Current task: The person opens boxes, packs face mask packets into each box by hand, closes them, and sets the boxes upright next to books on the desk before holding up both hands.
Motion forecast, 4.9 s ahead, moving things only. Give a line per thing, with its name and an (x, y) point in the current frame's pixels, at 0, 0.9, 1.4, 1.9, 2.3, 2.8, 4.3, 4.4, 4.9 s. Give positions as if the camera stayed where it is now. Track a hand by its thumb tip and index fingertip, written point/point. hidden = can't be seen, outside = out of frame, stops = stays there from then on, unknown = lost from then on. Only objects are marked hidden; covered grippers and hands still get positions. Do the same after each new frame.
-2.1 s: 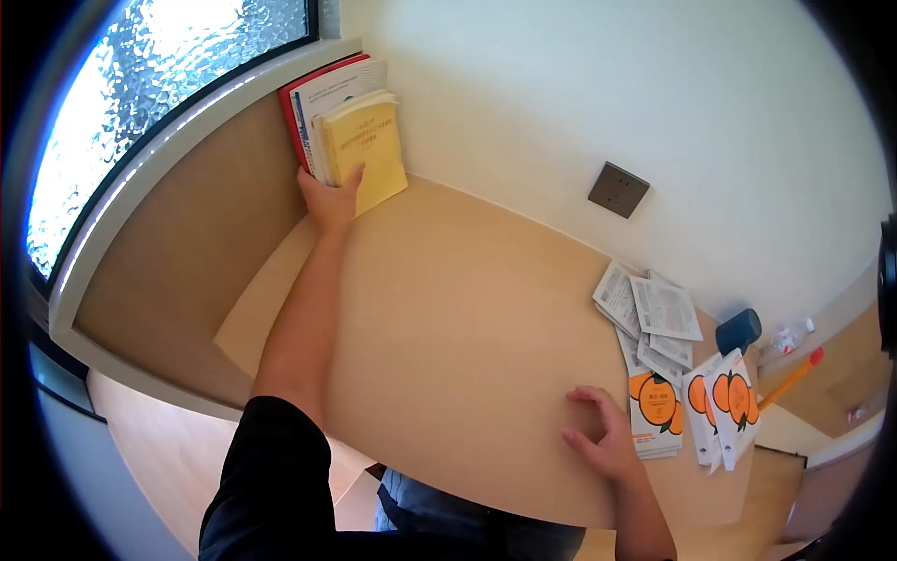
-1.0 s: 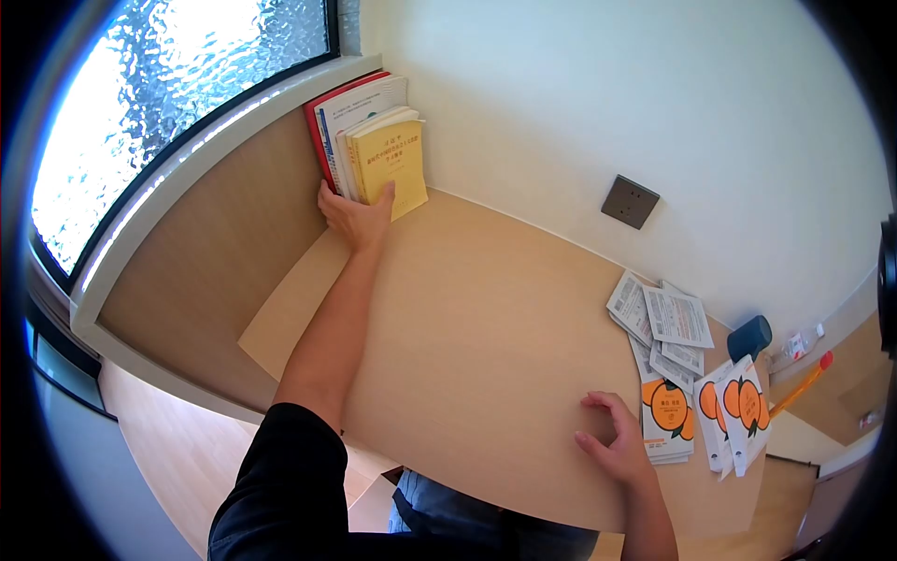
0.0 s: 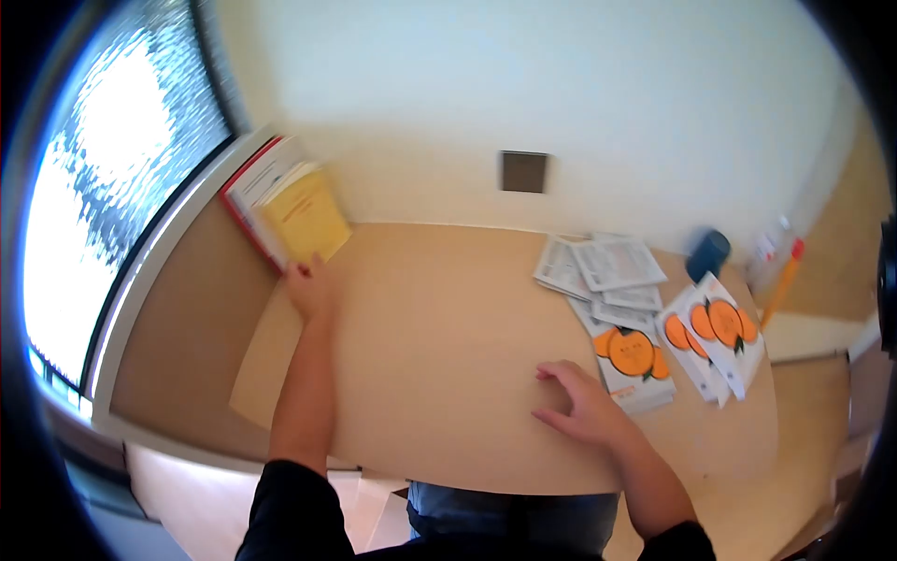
white mask box with orange fruit print: (726, 331) (726, 331) (724, 330) (643, 312) (595, 336) (543, 351) (505, 320) (502, 310) (507, 318)
left hand: (315, 254)/(308, 270) (442, 303)/(431, 319) (465, 323)/(455, 328) (493, 350)/(490, 322) (513, 357)/(502, 330) (521, 362)/(525, 328) (511, 348)/(503, 329) (508, 345)/(499, 326) (504, 344)/(450, 297)
right hand: (540, 414)/(543, 372) (763, 378)/(771, 388) (756, 369)/(765, 365) (608, 367)/(620, 346) (543, 380)/(542, 359) (527, 398)/(528, 386) (605, 450)/(610, 436) (640, 372)/(646, 357) (576, 291)/(588, 290)

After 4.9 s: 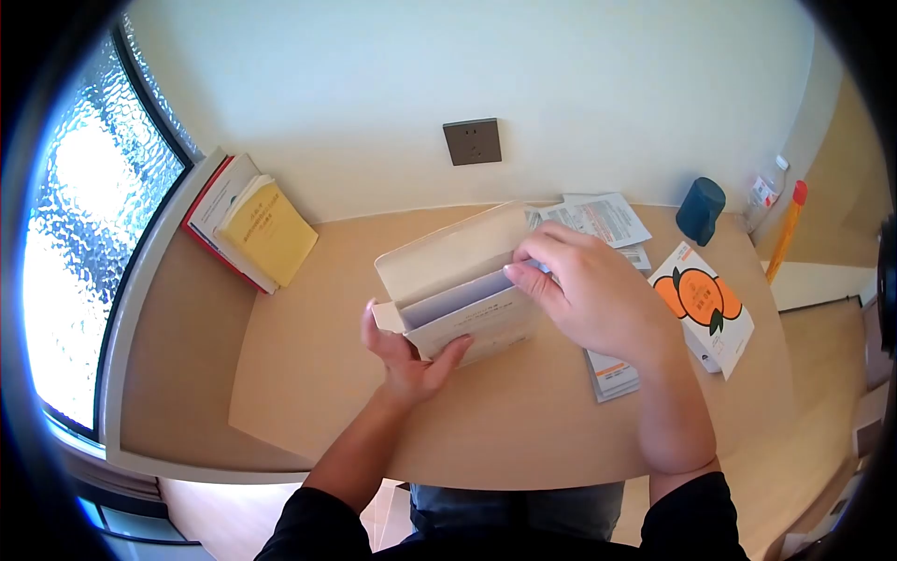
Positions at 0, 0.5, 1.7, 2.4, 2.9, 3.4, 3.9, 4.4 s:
white mask box with orange fruit print: (462, 306) (457, 311) (485, 314) (489, 315) (495, 330) (498, 349) (501, 340) (490, 339)
silver face mask packet with orange print: (603, 220) (603, 220) (622, 174) (609, 139) (567, 184) (542, 218) (498, 330) hidden
left hand: (459, 335)/(377, 298) (452, 351)/(404, 291) (471, 352)/(456, 316) (472, 354)/(452, 313) (475, 360)/(454, 317) (472, 362)/(462, 317) (476, 368)/(467, 325) (475, 369)/(452, 328)
right hand: (513, 274)/(534, 270) (504, 286)/(494, 248) (656, 170)/(654, 163) (712, 137)/(707, 130) (696, 168)/(686, 145) (652, 173)/(649, 154) (592, 217)/(599, 213) (531, 328)/(536, 294)

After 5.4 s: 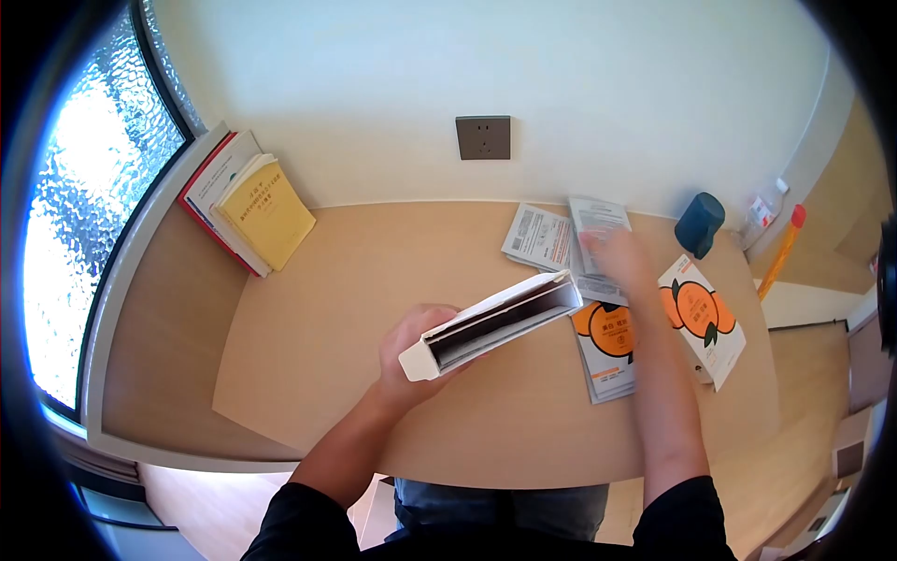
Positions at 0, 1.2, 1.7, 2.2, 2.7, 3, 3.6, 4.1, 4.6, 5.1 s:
silver face mask packet with orange print: (600, 229) (617, 161) (493, 238) (493, 253) hidden hidden hidden hidden hidden hidden
silver face mask packet with orange print: hidden (587, 246) (587, 246) (587, 246) (587, 246) (587, 246) (595, 231) (587, 148) (464, 238) (450, 259)
right hand: (588, 237)/(606, 247) (647, 180)/(640, 177) (554, 259)/(532, 237) (550, 264)/(528, 238) (547, 249)/(530, 244) (593, 197)/(603, 199) (607, 251)/(608, 249) (647, 179)/(634, 149) (563, 254)/(538, 223) (544, 258)/(523, 221)

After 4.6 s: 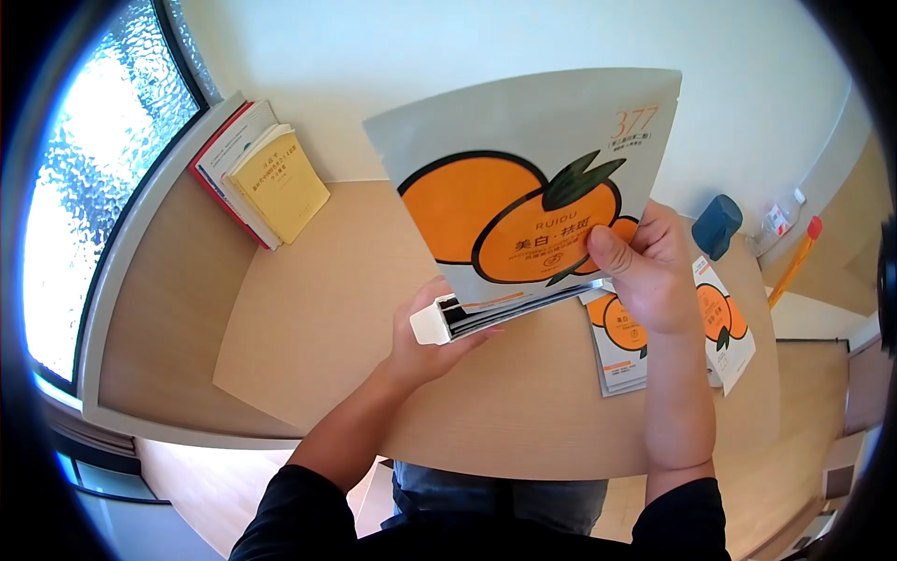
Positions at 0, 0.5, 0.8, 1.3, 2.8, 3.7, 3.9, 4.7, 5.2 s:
silver face mask packet with orange print: (533, 196) (512, 220) (516, 220) (503, 248) hidden hidden hidden hidden hidden
silver face mask packet with orange print: hidden hidden hidden hidden (615, 234) (610, 196) (580, 222) hidden hidden
silver face mask packet with orange print: hidden hidden hidden hidden hidden hidden hidden (613, 248) (620, 224)
right hand: (598, 237)/(573, 204) (578, 240)/(558, 201) (577, 230)/(565, 186) (583, 231)/(576, 194) (633, 241)/(633, 235) (663, 231)/(660, 174) (633, 245)/(622, 190) (625, 200)/(609, 193) (596, 247)/(608, 246)

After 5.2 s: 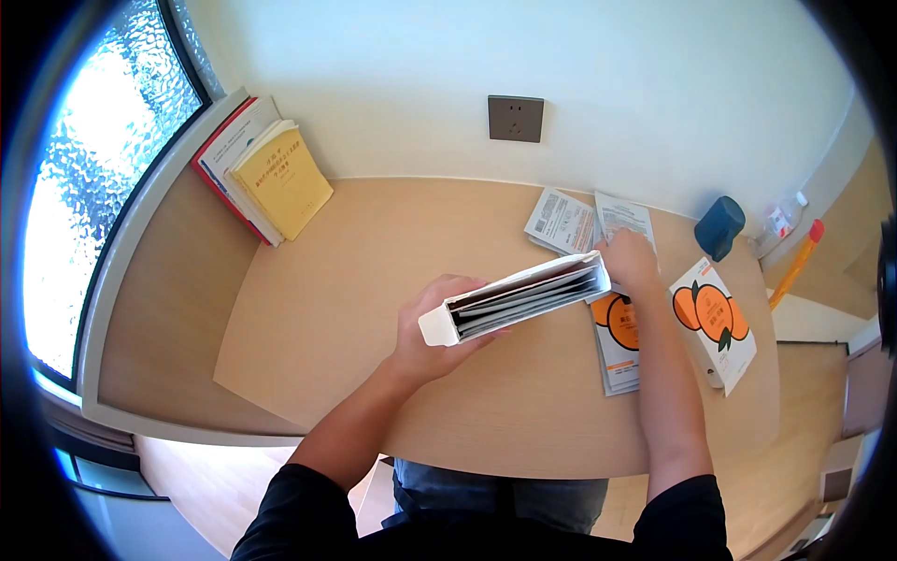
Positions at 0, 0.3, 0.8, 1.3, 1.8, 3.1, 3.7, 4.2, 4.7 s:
white mask box with orange fruit print: (520, 297) (520, 299) (518, 303) (517, 314) (515, 306) (519, 315) (529, 322) (523, 326) (531, 322)
silver face mask packet with orange print: (624, 224) (617, 226) (664, 153) (543, 212) (533, 290) (559, 346) (540, 332) hidden hidden
left hand: (501, 332)/(480, 285) (502, 332)/(482, 289) (504, 331)/(486, 286) (502, 336)/(485, 290) (499, 331)/(482, 291) (501, 347)/(496, 300) stops
right hand: (600, 246)/(612, 246) (629, 234)/(630, 233) (693, 205)/(680, 153) (584, 254)/(576, 212) (580, 293)/(584, 237) (605, 364)/(591, 320) (565, 351)/(562, 296) (552, 332)/(550, 285) (614, 203)/(623, 216)

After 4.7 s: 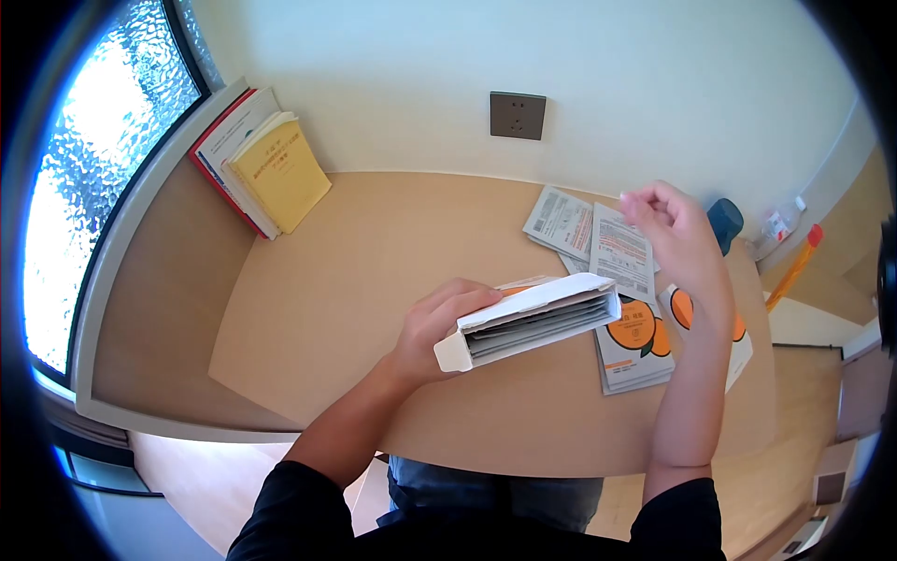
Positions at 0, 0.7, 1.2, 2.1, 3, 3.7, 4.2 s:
white mask box with orange fruit print: (533, 320) (529, 314) (519, 302) (504, 302) (507, 298) (506, 297) (521, 319)
silver face mask packet with orange print: (621, 252) (624, 237) (670, 176) (541, 270) (512, 289) hidden hidden
left hand: (502, 335)/(500, 295) (501, 334)/(497, 293) (500, 329)/(489, 286) (498, 321)/(483, 281) (501, 324)/(486, 282) (502, 329)/(482, 278) (513, 337)/(504, 296)
right hand: (617, 202)/(625, 215) (614, 260)/(618, 255) (713, 183)/(696, 164) (687, 279)/(722, 206) (579, 276)/(581, 266) (568, 289)/(564, 295) (562, 316)/(567, 319)

